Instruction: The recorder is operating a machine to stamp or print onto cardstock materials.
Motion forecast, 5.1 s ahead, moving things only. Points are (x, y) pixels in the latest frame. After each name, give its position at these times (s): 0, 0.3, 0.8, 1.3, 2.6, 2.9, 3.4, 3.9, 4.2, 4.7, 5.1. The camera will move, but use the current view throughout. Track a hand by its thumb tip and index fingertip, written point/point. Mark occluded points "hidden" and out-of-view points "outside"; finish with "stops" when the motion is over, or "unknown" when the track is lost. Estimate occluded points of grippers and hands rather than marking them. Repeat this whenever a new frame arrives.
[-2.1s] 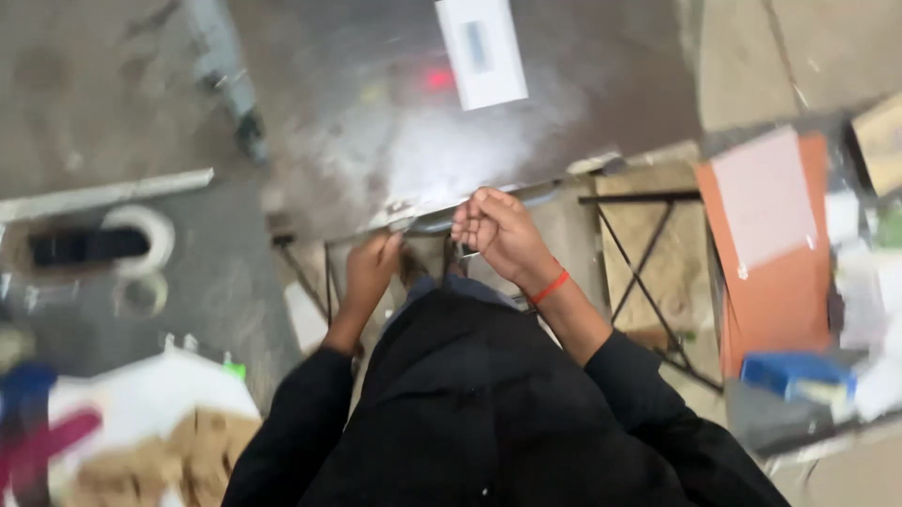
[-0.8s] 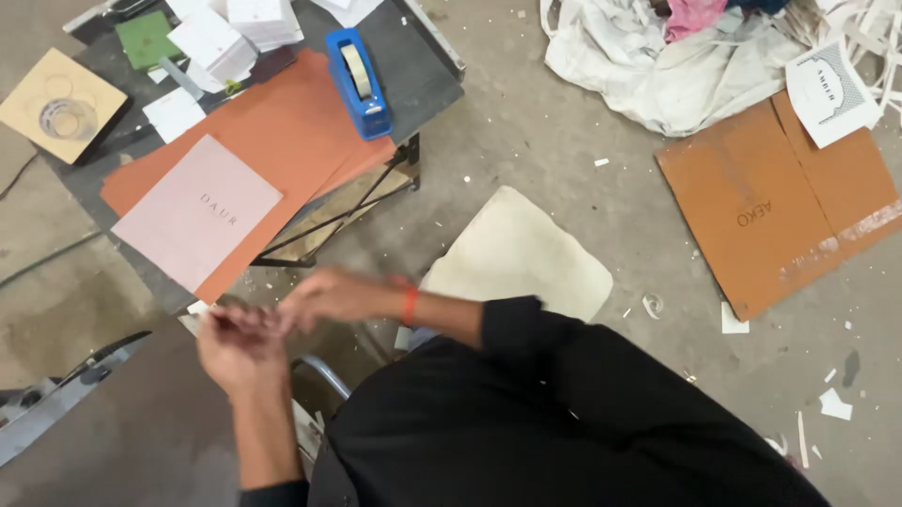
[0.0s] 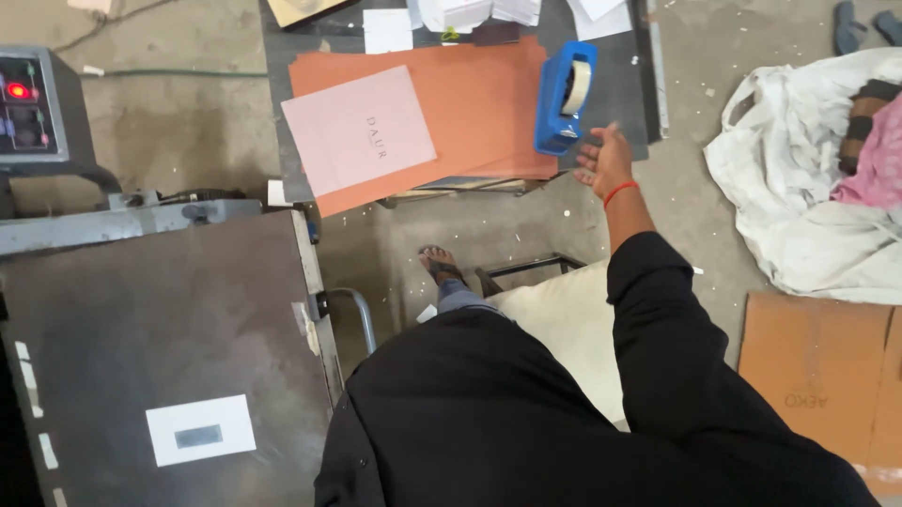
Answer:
strip of clear tape: hidden hidden hidden (650, 163) hidden (322, 263) (299, 290) (288, 289) (301, 275) (305, 278) (300, 296)
right hand: (610, 126)/(591, 131) (630, 100)/(597, 116) (674, 139)/(638, 152) (684, 153)/(655, 167) (430, 159)/(431, 155) (323, 264)/(318, 269) (299, 286)/(291, 287) (278, 291)/(275, 290) (295, 276)/(295, 269) (297, 281)/(294, 275) (298, 245)/(266, 231)

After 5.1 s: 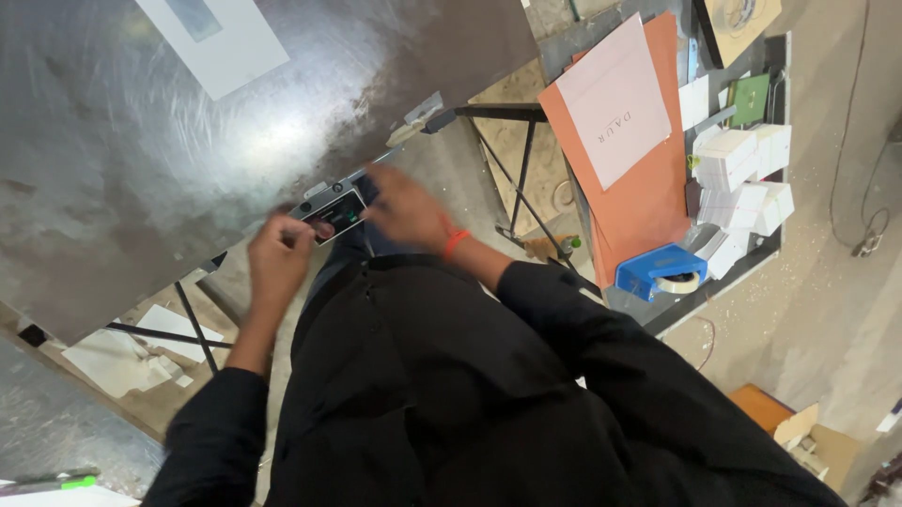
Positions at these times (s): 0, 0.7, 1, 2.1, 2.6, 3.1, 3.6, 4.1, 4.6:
pink DAUR printed sheet: (615, 103) (615, 104) (648, 90) (646, 118) (596, 113) (607, 119) stops
strip of clear tape: (309, 230) (223, 239) (224, 241) (221, 246) (205, 216) (250, 206) (302, 196) (302, 203) (312, 205)
left hand: (312, 230)/(307, 231) (193, 220)/(221, 234) (193, 223)/(220, 233) (186, 232)/(215, 244) (162, 209)/(182, 212) unknown
right hand: (374, 209)/(376, 173) (575, 152)/(581, 153) (635, 158)/(643, 155) (618, 179)/(639, 167) (532, 175)/(548, 159) (352, 172)/(364, 172) (365, 183)/(363, 194) (304, 202)/(311, 196) (311, 200)/(312, 196)

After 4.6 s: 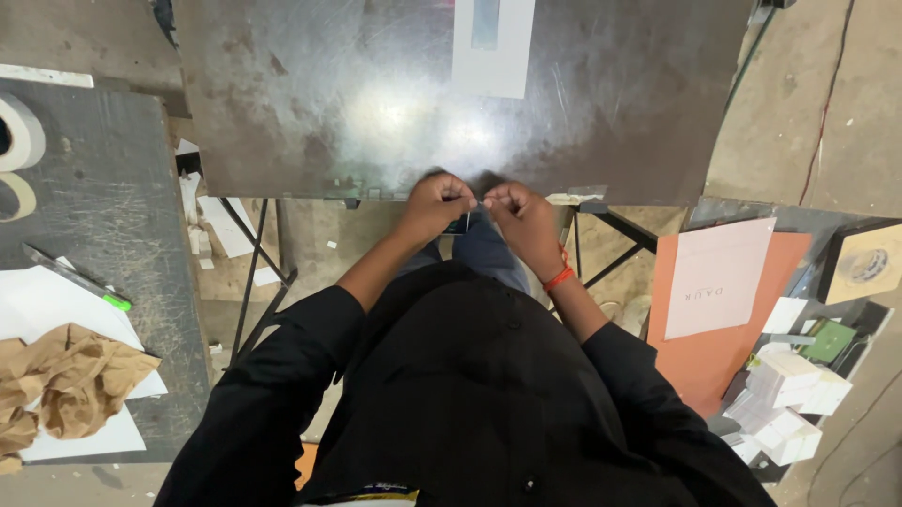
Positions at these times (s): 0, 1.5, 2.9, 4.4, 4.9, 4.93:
strip of clear tape: (479, 203) (473, 76) (470, 81) (469, 84) hidden hidden
left hand: (473, 202)/(470, 200) (450, 68)/(445, 73) (444, 76)/(442, 83) unknown
right hand: (488, 201)/(490, 198) (483, 71)/(491, 72) (476, 77)/(485, 84) (493, 84)/(507, 98) (499, 104)/(476, 71) (498, 103)/(475, 70)

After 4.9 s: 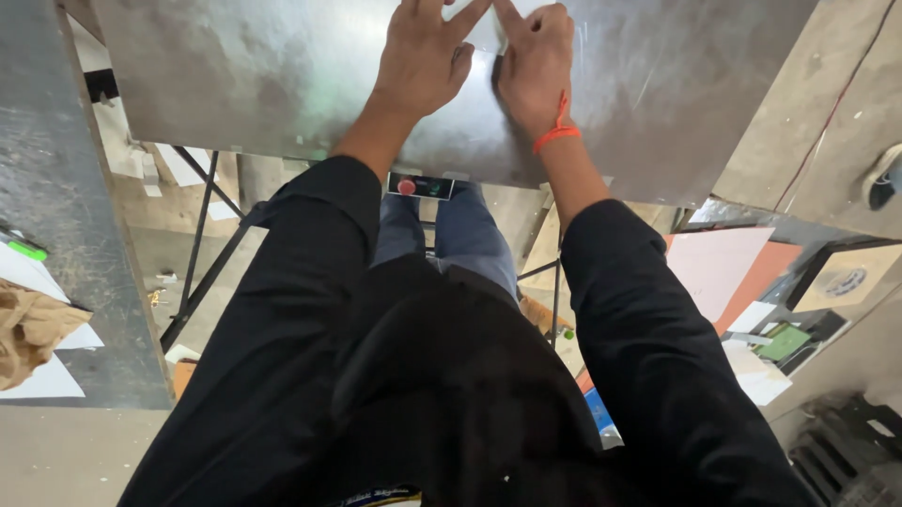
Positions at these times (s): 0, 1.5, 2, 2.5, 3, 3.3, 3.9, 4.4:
left hand: (468, 50)/outside (466, 43)/outside (459, 55)/outside (445, 40)/outside (438, 45)/outside (451, 69)/(469, 4) (452, 161)/(447, 173) (490, 197)/(485, 208)
right hand: (519, 46)/outside (529, 52)/outside (532, 64)/(534, 3) (530, 60)/outside (531, 74)/(531, 20) (553, 218)/(554, 225) (571, 427)/(565, 423) (579, 423)/(571, 405)

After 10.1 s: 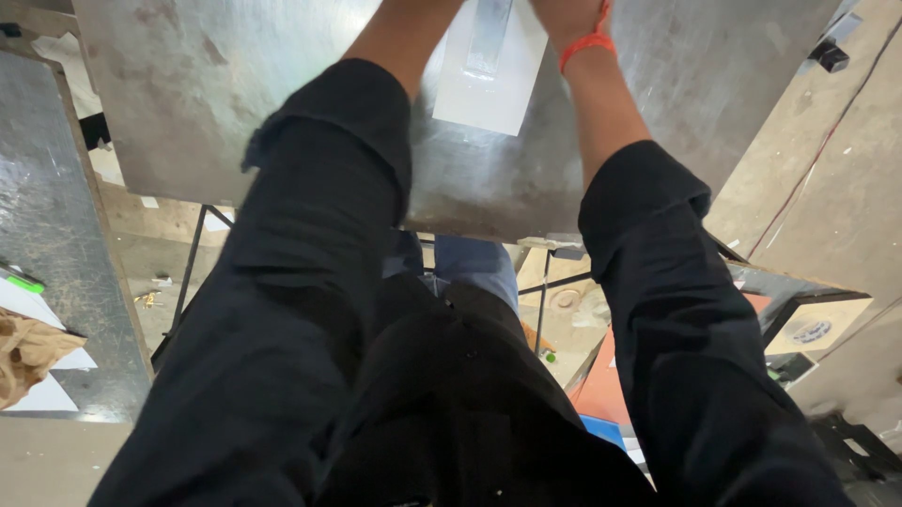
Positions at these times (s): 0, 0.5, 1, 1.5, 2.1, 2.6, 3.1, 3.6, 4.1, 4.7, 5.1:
white card with a rectangular metal die: (492, 46) (492, 46) (492, 46) outside (516, 8) outside stops

